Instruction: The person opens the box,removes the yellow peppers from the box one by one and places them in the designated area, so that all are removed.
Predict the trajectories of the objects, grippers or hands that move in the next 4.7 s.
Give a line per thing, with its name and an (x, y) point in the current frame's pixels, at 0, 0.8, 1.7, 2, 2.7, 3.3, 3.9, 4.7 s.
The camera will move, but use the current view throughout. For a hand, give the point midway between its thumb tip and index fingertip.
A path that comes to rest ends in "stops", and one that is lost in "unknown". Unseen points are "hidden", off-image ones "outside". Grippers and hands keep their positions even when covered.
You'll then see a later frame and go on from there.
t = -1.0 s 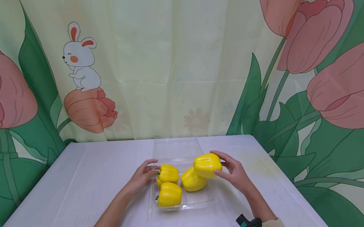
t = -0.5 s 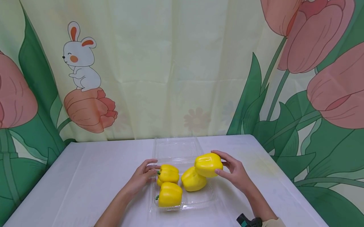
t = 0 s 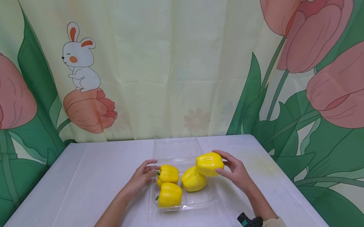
yellow bell pepper: (210, 164) (211, 163) (213, 162) (214, 162) (216, 161) stops
right hand: (217, 161) (218, 159) (221, 158) (221, 158) (223, 157) stops

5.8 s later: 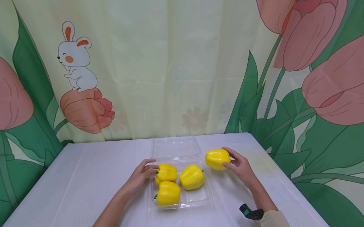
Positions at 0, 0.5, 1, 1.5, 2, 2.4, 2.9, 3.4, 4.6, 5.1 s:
yellow bell pepper: (218, 160) (218, 160) (217, 161) (217, 163) (216, 166) stops
right hand: (224, 155) (225, 155) (223, 157) (223, 159) (221, 161) (220, 162) (219, 162) (221, 160) (221, 156) (219, 156)

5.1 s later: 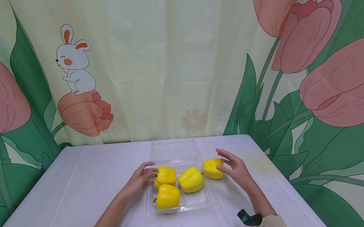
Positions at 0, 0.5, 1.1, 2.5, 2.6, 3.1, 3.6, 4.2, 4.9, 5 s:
right hand: (218, 158) (214, 161) (210, 163) (200, 172) (200, 172) (197, 175) (196, 177) (195, 178) stops

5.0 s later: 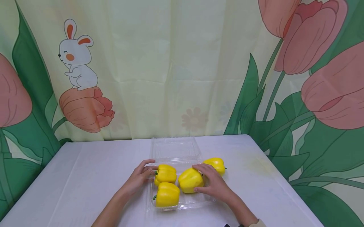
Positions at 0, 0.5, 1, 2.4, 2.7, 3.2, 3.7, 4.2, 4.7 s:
yellow bell pepper: (191, 180) (191, 181) (192, 179) (194, 175) (194, 175) (196, 174) (199, 173) (202, 173) (205, 173)
right hand: (194, 178) (194, 178) (195, 177) (198, 173) (198, 172) (200, 172) (203, 171) (207, 171) (210, 170)

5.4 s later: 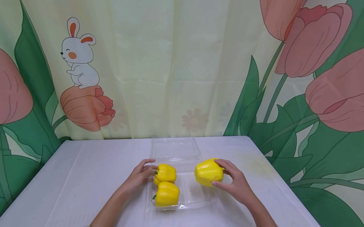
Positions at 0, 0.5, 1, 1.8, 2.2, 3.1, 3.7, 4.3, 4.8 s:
yellow bell pepper: (209, 173) (211, 174) (213, 175) (216, 177) (218, 178) (222, 179) (224, 180) (224, 184) (223, 186)
right hand: (214, 171) (216, 171) (218, 172) (221, 174) (223, 175) (228, 176) (230, 177) (229, 181) (228, 183)

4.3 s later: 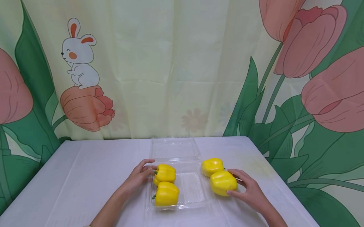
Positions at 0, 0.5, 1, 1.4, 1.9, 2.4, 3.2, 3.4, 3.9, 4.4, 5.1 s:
right hand: (229, 181) (228, 182) (223, 184) (222, 185) (224, 182) (224, 178) (218, 175) (216, 175) (212, 175) (206, 176) (194, 179)

